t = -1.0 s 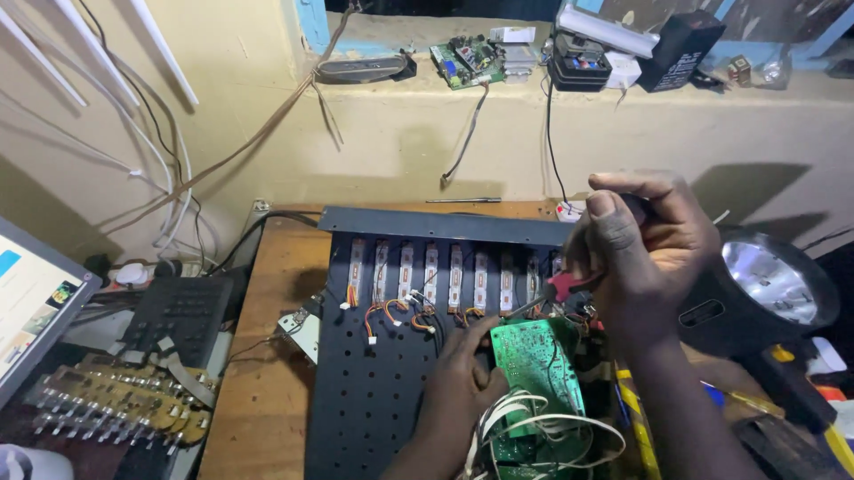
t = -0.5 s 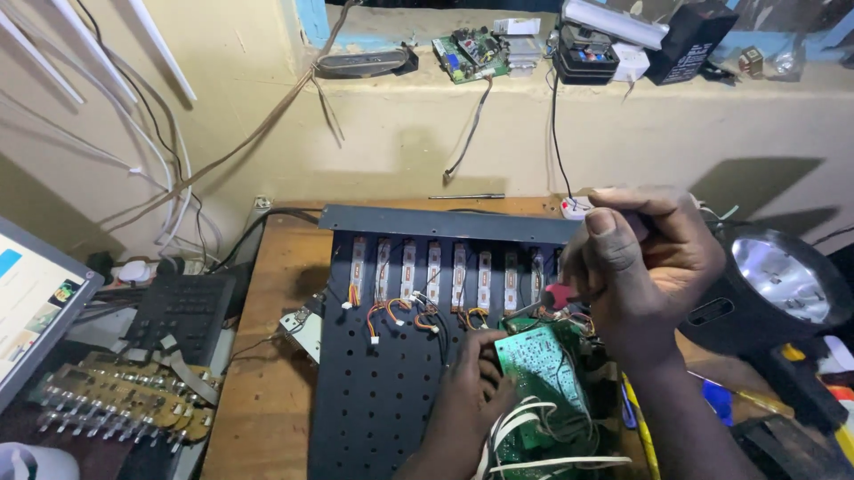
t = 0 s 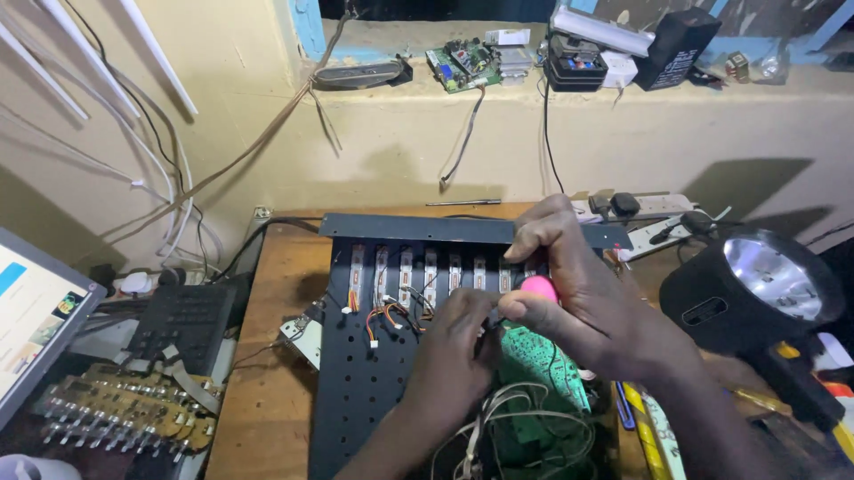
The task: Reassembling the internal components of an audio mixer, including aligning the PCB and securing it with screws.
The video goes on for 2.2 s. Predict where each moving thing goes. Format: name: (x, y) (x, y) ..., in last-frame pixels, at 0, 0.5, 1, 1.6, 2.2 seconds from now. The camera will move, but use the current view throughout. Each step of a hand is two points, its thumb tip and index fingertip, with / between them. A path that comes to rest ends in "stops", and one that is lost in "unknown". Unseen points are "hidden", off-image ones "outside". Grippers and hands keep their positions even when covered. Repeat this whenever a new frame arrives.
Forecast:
pink and black screwdriver: (531, 295) (555, 280) (580, 267) (645, 249) (635, 313)
left hand: (498, 327)/(510, 300) (547, 313)/(514, 299) (501, 307)/(517, 293) (487, 326)/(497, 322) (588, 313)/(565, 290)
right hand: (515, 297)/(516, 259) (522, 311)/(518, 266) (533, 285)/(540, 208) (601, 235)/(631, 169) (597, 327)/(590, 298)

